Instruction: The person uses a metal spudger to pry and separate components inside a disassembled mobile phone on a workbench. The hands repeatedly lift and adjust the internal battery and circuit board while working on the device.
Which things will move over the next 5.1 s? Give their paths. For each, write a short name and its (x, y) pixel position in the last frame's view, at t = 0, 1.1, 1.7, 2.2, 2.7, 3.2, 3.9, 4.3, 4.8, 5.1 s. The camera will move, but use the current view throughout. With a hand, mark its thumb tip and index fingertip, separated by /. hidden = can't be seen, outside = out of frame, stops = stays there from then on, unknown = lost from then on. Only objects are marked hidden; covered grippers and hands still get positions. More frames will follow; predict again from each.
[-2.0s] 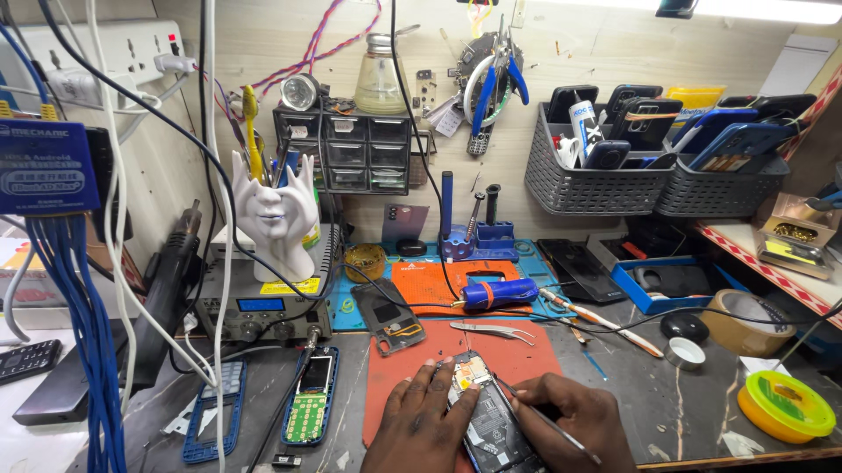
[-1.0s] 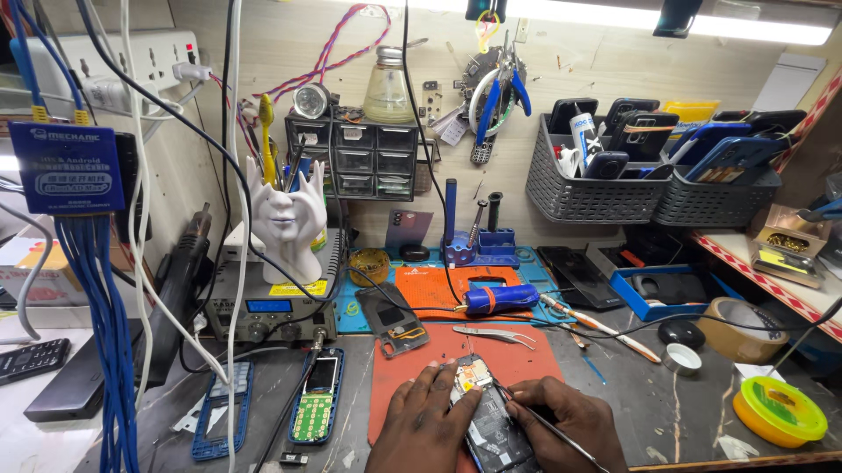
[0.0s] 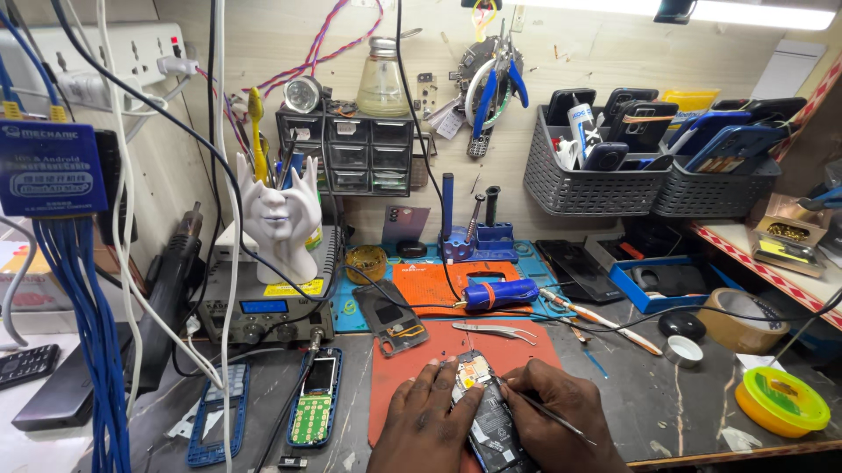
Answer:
thin metal spudger: (549, 413) (560, 423) (549, 406) (570, 393) (567, 390) (558, 386) (558, 402) stops

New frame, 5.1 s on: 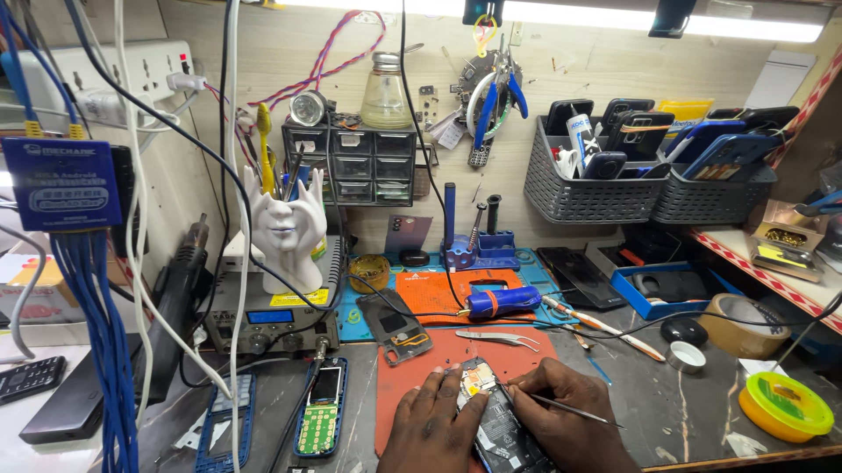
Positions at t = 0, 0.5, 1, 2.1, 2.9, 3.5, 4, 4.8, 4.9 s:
thin metal spudger: (563, 406) (555, 408) (563, 405) (539, 397) (554, 395) (564, 393) (553, 392) (553, 411) (548, 410)
right hand: (513, 393)/(520, 392) (509, 387)/(522, 391) (513, 396)/(524, 393) (501, 381)/(512, 383) (511, 388)/(520, 392) stops

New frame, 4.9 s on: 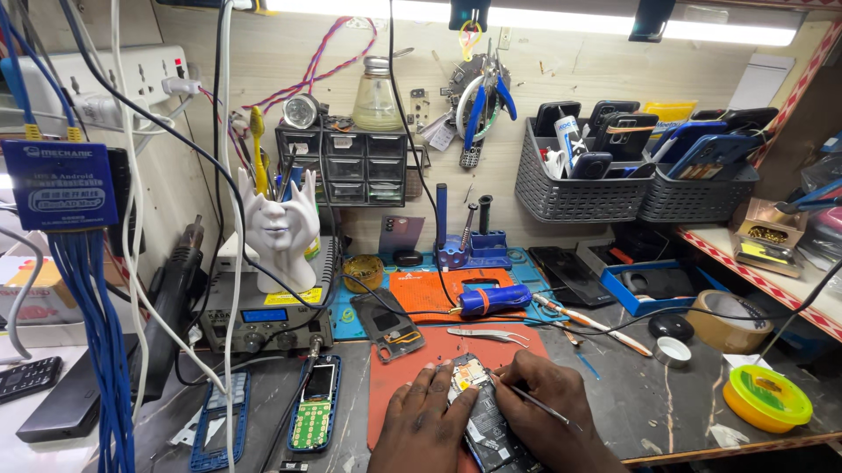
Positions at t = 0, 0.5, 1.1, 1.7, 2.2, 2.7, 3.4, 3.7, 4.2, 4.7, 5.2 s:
thin metal spudger: (535, 402) (532, 371) (548, 369) (551, 398) (540, 405) (535, 397) (530, 376) (529, 374) (527, 372) (529, 374) (522, 379)
right hand: (499, 382)/(512, 383) (491, 355)/(497, 350) (511, 336)/(511, 336) (505, 380)/(509, 382) (497, 382)/(510, 382) (489, 370)/(504, 373) (481, 367)/(486, 368) (483, 361)/(493, 363) (481, 367)/(486, 368) (480, 365)/(487, 367) (476, 368)/(478, 369)

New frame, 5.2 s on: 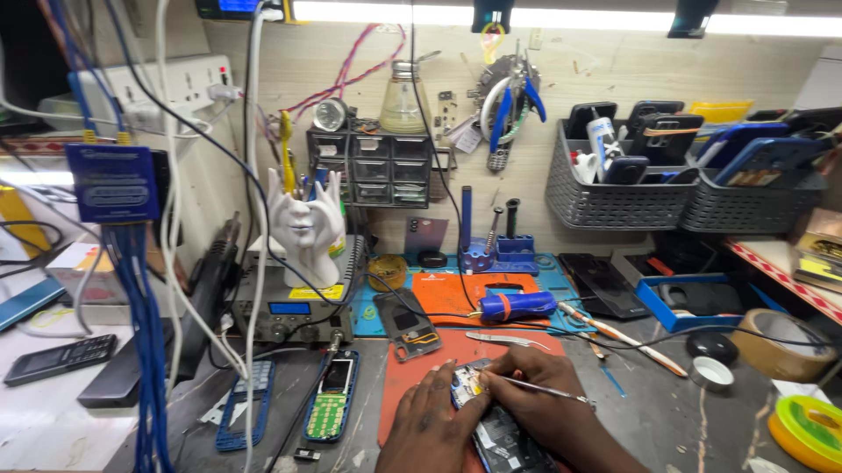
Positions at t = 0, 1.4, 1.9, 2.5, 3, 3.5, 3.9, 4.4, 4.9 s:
disassembled smartphone: (492, 422) (514, 434) (512, 433) (478, 433) (470, 434) stops
thin metal spudger: (539, 388) outside outside (625, 461) outside outside (596, 458) (588, 459) (605, 464)
left hand: (478, 434)/(488, 387) outside/(525, 393) outside/(505, 405) (497, 427)/(459, 396) outside/(471, 395) stops
right hand: (492, 373)/(495, 374) outside/(619, 466) outside (565, 448)/(572, 439) (560, 455)/(571, 459) (556, 453)/(558, 454) (536, 426)/(549, 431) (528, 419)/(548, 427) (547, 435)/(565, 440)

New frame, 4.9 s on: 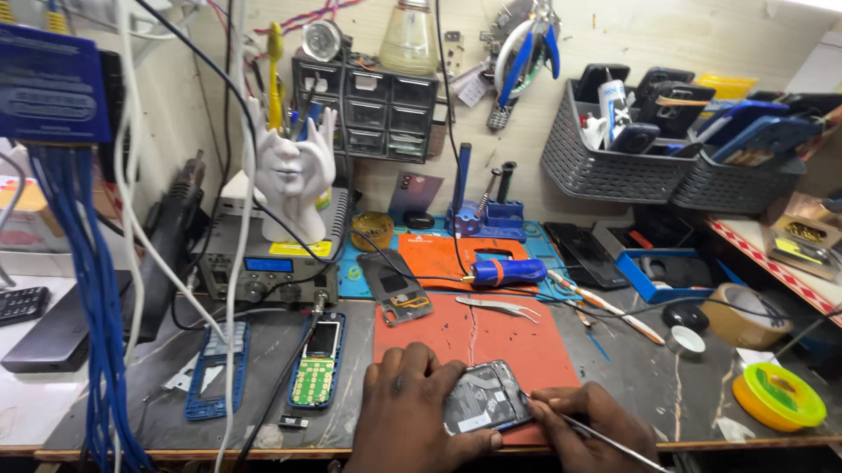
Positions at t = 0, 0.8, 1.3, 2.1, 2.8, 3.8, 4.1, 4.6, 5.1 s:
thin metal spudger: (595, 434) (559, 431) (547, 431) (542, 419) (568, 429) (548, 425) (548, 417) (549, 430) (544, 433)
right hand: (538, 406)/(555, 411) (528, 402)/(536, 400) (520, 393)/(534, 405) (506, 375)/(519, 382) (532, 401)/(544, 402) (514, 383)/(525, 388) (509, 382)/(521, 389) (508, 376)/(518, 385) (514, 393)/(529, 395)

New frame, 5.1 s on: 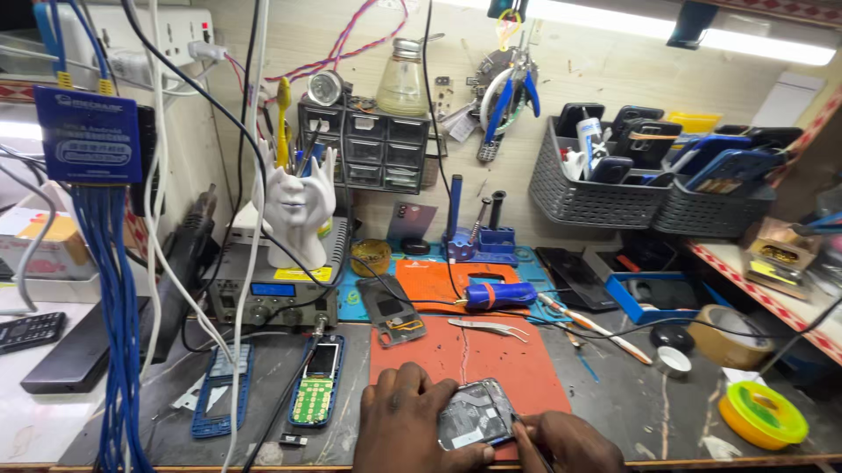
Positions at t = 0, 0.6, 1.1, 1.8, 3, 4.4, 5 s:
disassembled smartphone: (453, 418) (457, 420) (456, 417) (451, 414) (471, 413) (447, 402) (490, 402)
thin metal spudger: (535, 447) (555, 390) (539, 398) (546, 395) (575, 382) (585, 371) (591, 367)
left hand: (485, 461)/(453, 387) (491, 464)/(457, 382) (490, 460)/(457, 385) (488, 453)/(450, 384) (471, 356)/(458, 350) (465, 452)/(411, 398) outside/(469, 404)
right hand: (506, 409)/(521, 410) (496, 385)/(506, 390) (493, 390)/(499, 387) (489, 383)/(496, 385) (525, 354)/(510, 356) (538, 343)/(520, 345) (545, 346)/(539, 341)

